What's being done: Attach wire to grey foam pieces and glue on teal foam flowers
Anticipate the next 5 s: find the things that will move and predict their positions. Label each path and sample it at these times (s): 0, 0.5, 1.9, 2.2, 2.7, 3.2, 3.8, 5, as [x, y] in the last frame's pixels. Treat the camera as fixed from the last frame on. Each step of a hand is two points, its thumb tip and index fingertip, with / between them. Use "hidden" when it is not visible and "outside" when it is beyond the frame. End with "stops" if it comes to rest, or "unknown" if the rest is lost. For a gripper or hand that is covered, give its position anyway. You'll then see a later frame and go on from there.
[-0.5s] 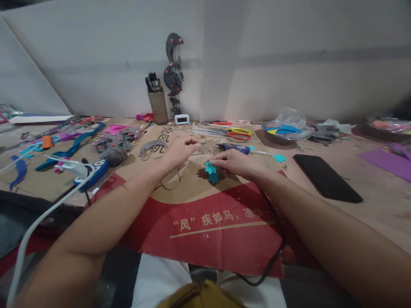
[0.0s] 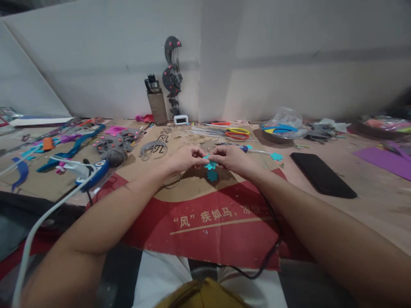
teal foam flower: [211, 165] [197, 148] [187, 149] [188, 150] [191, 150] [195, 151] hidden [194, 149]
left hand: [211, 162]/[205, 160] [201, 149]/[193, 148] [190, 154]/[190, 152] [190, 154]/[191, 156] [195, 149]/[192, 153] [206, 154]/[202, 156] [209, 156]/[204, 158] [198, 150]/[196, 145]
right hand: [207, 158]/[210, 161] [208, 169]/[209, 171] [211, 161]/[210, 166] [211, 162]/[209, 166] [207, 158]/[204, 163] [207, 150]/[204, 151] [207, 150]/[207, 149] [209, 147]/[214, 150]

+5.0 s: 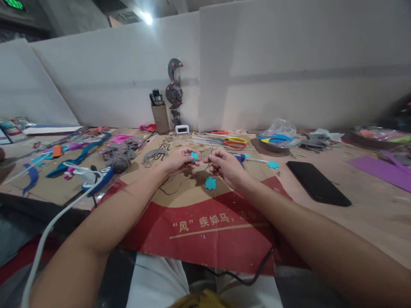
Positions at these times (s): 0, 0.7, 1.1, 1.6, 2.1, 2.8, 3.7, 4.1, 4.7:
teal foam flower: [194, 157] [190, 165] [190, 165] [190, 165] hidden hidden hidden [193, 164] [192, 162]
left hand: [198, 158]/[196, 153] [195, 154]/[196, 154] [207, 157]/[208, 157] [192, 145]/[190, 148] [198, 150]/[195, 157] [210, 166]/[207, 170] [208, 161]/[206, 167] [192, 164]/[188, 164] [191, 166]/[189, 164]
right hand: [207, 155]/[213, 158] [204, 159]/[209, 163] [204, 157]/[206, 162] [210, 177]/[200, 163] [213, 191]/[216, 199] [209, 160]/[209, 164] [208, 157]/[208, 161] [201, 166]/[201, 171] [187, 177]/[184, 179]

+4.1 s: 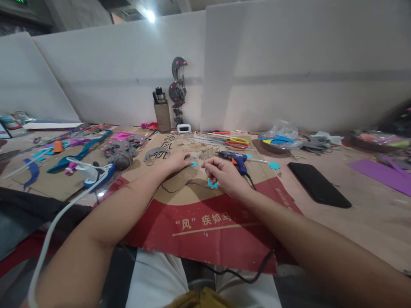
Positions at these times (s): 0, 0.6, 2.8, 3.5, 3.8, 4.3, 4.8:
teal foam flower: [195, 163] [194, 161] [191, 147] [191, 147] [192, 149] stops
thin grey wire: [180, 187] [176, 190] [195, 176] stops
blue hot glue gun: [238, 159] [238, 159] [242, 139] [219, 146] stops
left hand: [194, 163]/[190, 163] [193, 165]/[191, 163] [194, 148]/[192, 151] [194, 150]/[190, 154] [194, 152]/[190, 155] stops
right hand: [204, 164]/[204, 170] [190, 176]/[186, 177] [236, 152]/[235, 147] [212, 156]/[212, 148] [212, 158]/[211, 151] stops

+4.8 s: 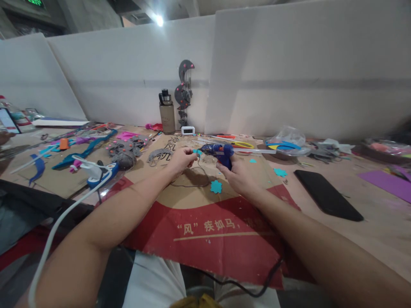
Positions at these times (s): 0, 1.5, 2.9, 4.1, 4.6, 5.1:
teal foam flower: [197, 152] [200, 154] [202, 150] [208, 157] stops
thin grey wire: [202, 179] [201, 181] [193, 183] [197, 178] stops
blue hot glue gun: [222, 151] [229, 149] [239, 163] stops
left hand: [199, 156]/[197, 159] [204, 156]/[199, 160] [205, 151]/[200, 156] [212, 159]/[207, 163] [212, 159]/[207, 166] [211, 159]/[210, 162]
right hand: [217, 162]/[216, 156] [223, 158]/[224, 157] [206, 154]/[210, 153] [214, 155]/[214, 155] stops

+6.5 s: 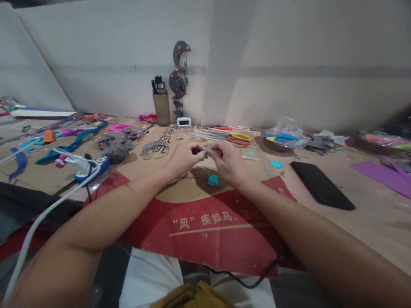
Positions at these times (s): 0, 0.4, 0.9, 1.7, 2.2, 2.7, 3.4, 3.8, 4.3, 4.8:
teal foam flower: [206, 155] [206, 155] [206, 155] [204, 158] [185, 138] [155, 119] [183, 131] [184, 135] [187, 142] [187, 141]
thin grey wire: [191, 173] [191, 173] [190, 175] [181, 176] [175, 168] [154, 181] [171, 184] stops
blue hot glue gun: [235, 155] [235, 155] [235, 155] [235, 155] [235, 155] [235, 155] [223, 156] [223, 149] [225, 140] [217, 138]
left hand: [204, 153]/[206, 156] [205, 153]/[207, 155] [204, 154]/[207, 156] [205, 157]/[207, 160] [185, 135]/[185, 137] [153, 114]/[151, 118] [182, 127]/[180, 129] [185, 130]/[182, 133] [189, 139]/[185, 141] [189, 137]/[185, 139]
right hand: [209, 150]/[210, 154] [209, 149]/[212, 154] [207, 152]/[209, 156] [205, 154]/[208, 158] [204, 152]/[202, 158] [187, 185]/[181, 187] [226, 163]/[233, 164] unknown

